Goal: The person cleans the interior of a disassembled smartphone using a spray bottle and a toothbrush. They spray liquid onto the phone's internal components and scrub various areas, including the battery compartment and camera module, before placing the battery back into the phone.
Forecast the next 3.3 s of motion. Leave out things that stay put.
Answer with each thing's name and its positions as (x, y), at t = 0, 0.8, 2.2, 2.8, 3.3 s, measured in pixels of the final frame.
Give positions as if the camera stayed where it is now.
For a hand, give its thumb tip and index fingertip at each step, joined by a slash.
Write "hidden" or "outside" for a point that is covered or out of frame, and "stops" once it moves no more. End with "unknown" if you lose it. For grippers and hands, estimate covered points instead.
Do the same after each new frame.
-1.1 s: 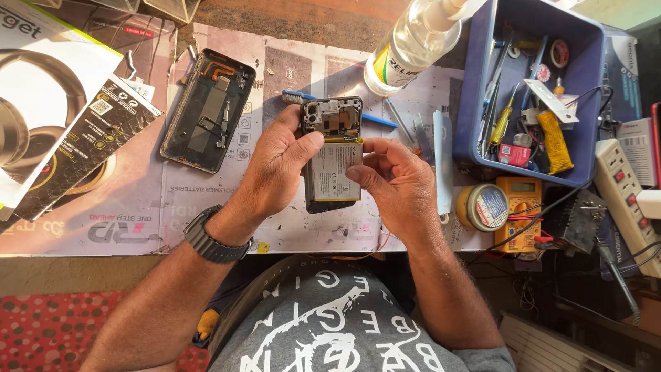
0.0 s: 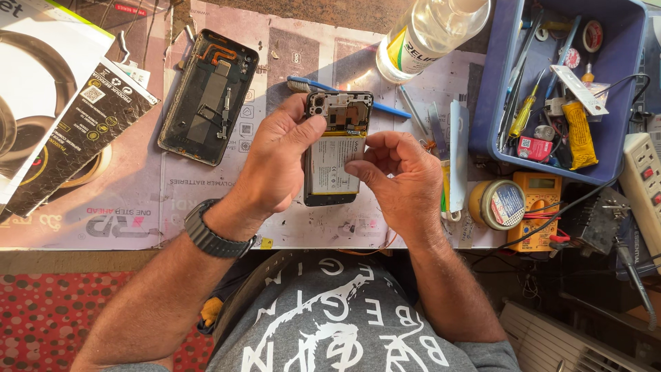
opened smartphone body: (337, 148) (340, 146) (344, 161) stops
white phone battery with yellow edges: (337, 163) (339, 164) (341, 181) stops
left hand: (320, 120)/(335, 106) (321, 120)/(341, 106) (342, 160)/(349, 123) stops
right hand: (349, 167)/(364, 144) (351, 165)/(369, 146) (359, 167)/(365, 144) stops

